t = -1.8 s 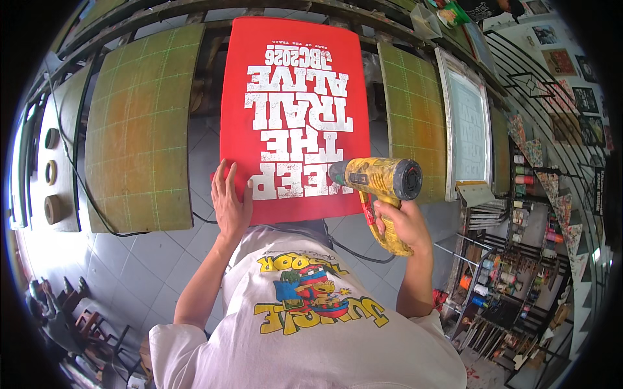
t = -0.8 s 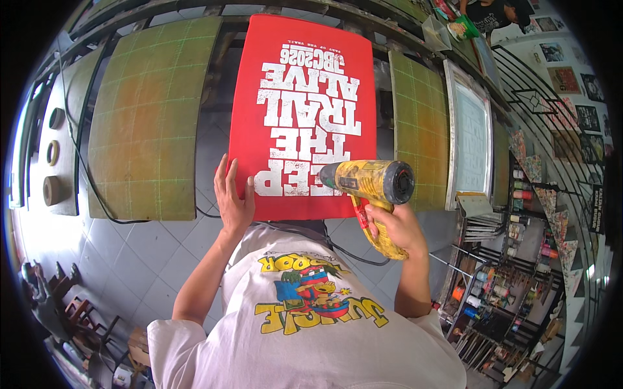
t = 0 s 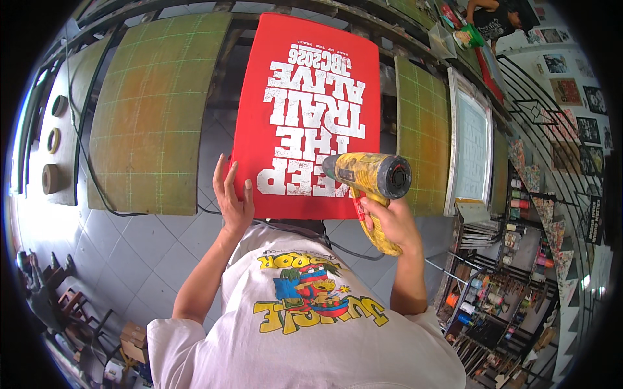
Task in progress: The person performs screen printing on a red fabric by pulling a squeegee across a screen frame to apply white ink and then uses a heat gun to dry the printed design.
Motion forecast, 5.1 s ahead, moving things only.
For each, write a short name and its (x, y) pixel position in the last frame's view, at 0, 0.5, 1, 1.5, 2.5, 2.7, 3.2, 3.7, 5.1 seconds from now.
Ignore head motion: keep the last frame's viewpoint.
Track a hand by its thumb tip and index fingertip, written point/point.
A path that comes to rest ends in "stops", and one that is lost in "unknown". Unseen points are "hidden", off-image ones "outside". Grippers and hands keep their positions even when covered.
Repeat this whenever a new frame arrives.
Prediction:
yellow heat gun: (370, 178) (366, 183) (375, 186) (375, 195) (367, 201) (366, 203) (356, 190) (357, 182) (345, 176)
right hand: (362, 201)/(360, 200) (361, 205)/(359, 204) (369, 209)/(368, 205) (368, 220)/(366, 217) (362, 227)/(360, 225) (361, 229)/(359, 228) (353, 217)/(350, 213) (353, 209)/(351, 207) (344, 200)/(344, 201)

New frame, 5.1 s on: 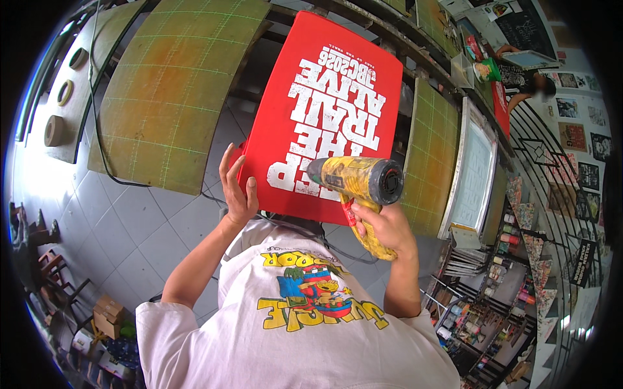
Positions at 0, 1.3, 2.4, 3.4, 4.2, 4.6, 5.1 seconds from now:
yellow heat gun: (359, 182) (356, 188) (342, 195) (328, 192) (325, 179) (325, 177) (341, 171)
left hand: (252, 175)/(243, 155) (250, 175)/(242, 155) (172, 136)/(167, 129) (168, 149)/(159, 143) stops
right hand: (354, 206)/(353, 207) (352, 217)/(351, 214) (342, 225)/(340, 218) (331, 220)/(329, 218) (324, 210)/(321, 204) (324, 207)/(321, 199) (339, 200)/(338, 195)

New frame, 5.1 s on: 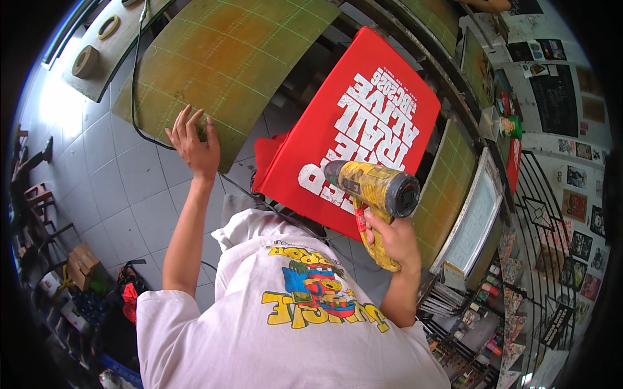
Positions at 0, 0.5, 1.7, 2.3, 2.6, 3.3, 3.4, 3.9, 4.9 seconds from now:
yellow heat gun: (374, 189) (373, 187) (380, 188) (381, 176) (383, 173) (392, 184) (394, 181) (391, 176) (388, 170)
right hand: (366, 215)/(364, 210) (367, 213)/(365, 209) (370, 212)/(369, 208) (373, 198)/(371, 194) (375, 194)/(372, 189) (385, 204)/(383, 199) (387, 202)/(385, 197) (386, 197)/(384, 192) (380, 190)/(379, 186)

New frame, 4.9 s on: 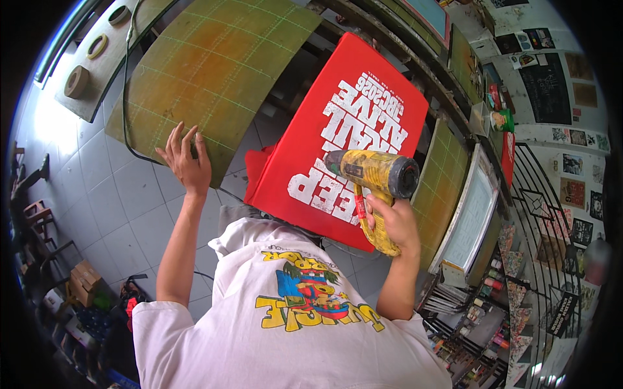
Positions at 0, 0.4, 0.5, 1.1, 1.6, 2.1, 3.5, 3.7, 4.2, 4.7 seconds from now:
yellow heat gun: (375, 175) (384, 175) (387, 172) (385, 166) (379, 163) (374, 159) (409, 179) (406, 179) (396, 197) (394, 201)
wide brown tape roll: (77, 83) (77, 83) (77, 83) (77, 83) (77, 83) (77, 83) (77, 83) (77, 83) (84, 53) outside
right hand: (368, 196)/(367, 191) (379, 194)/(377, 191) (380, 191)/(379, 189) (379, 185)/(378, 185) (374, 182)/(373, 179) (370, 178)/(369, 176) (404, 196)/(402, 196) (406, 196)/(404, 196) (390, 212)/(385, 216) (382, 215)/(383, 214)

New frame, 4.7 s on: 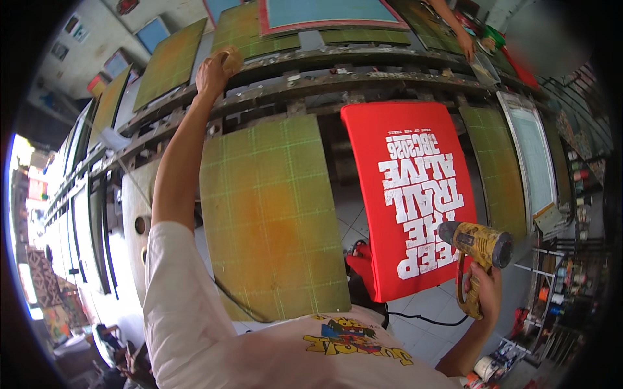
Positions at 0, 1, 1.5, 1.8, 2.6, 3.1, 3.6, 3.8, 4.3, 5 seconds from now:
yellow heat gun: (477, 245) (457, 233) (462, 229) (460, 225) (468, 248) (450, 240) (454, 240) (458, 238) (464, 241) (471, 247)
wide brown tape roll: (230, 61) (247, 51) (247, 51) (247, 51) hidden hidden hidden hidden hidden hidden
dark-cored tape roll: (142, 226) (147, 225) (149, 225) (151, 225) (247, 48) (253, 54) hidden hidden hidden hidden
left hand: (230, 71)/(223, 54) (144, 122)/(134, 117) (158, 236)/(138, 235) (153, 234)/(145, 232) (248, 48)/(239, 43) (265, 152)/(260, 139) (296, 166)/(270, 150) (295, 165)/(268, 149) (290, 165)/(267, 151) unknown
right hand: (474, 264)/(473, 259) (451, 253)/(453, 249) (466, 247)/(464, 253) (462, 243)/(461, 245) (464, 270)/(465, 269) (445, 257)/(446, 249) (449, 259)/(449, 254) (454, 256)/(453, 252) (459, 262)/(457, 256) (468, 265)/(466, 258)

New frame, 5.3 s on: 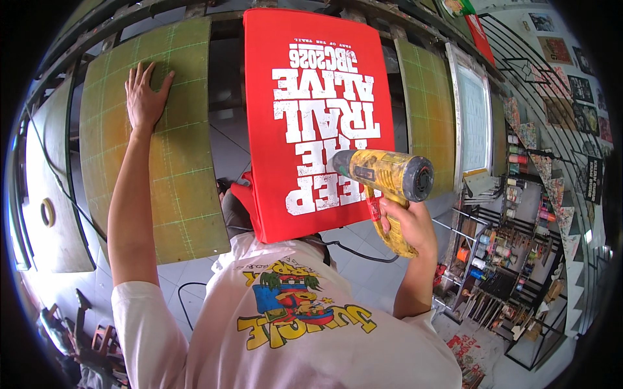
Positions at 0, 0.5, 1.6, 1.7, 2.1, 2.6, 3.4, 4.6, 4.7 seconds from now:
yellow heat gun: (386, 177) (387, 170) (393, 166) (394, 166) (397, 155) (390, 156) (400, 185) stops
right hand: (383, 200)/(380, 189) (381, 194)/(379, 182) (389, 188)/(386, 181) (390, 187)/(388, 180) (389, 177)/(387, 173) (386, 176)/(384, 170) (392, 206)/(390, 197) (399, 205)/(398, 197) (400, 204)/(399, 197)

